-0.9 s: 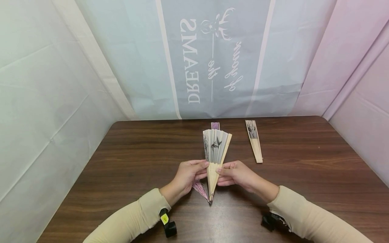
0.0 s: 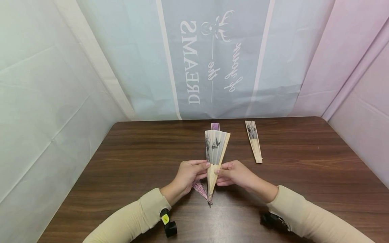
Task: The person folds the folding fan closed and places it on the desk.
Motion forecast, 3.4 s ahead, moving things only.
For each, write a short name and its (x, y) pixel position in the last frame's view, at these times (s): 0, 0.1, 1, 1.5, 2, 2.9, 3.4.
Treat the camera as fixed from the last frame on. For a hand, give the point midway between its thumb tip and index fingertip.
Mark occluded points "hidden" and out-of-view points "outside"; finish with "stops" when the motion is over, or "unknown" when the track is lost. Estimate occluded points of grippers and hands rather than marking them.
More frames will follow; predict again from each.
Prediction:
white bamboo folding fan with pink tassel: (214, 164) (214, 165) (212, 164) (211, 164) (209, 164) (201, 153) (192, 144)
left hand: (212, 164) (212, 165) (212, 164) (211, 164) (210, 164) (200, 154) (192, 145)
right hand: (217, 175) (216, 175) (214, 175) (213, 176) (211, 175) (204, 162) (197, 151)

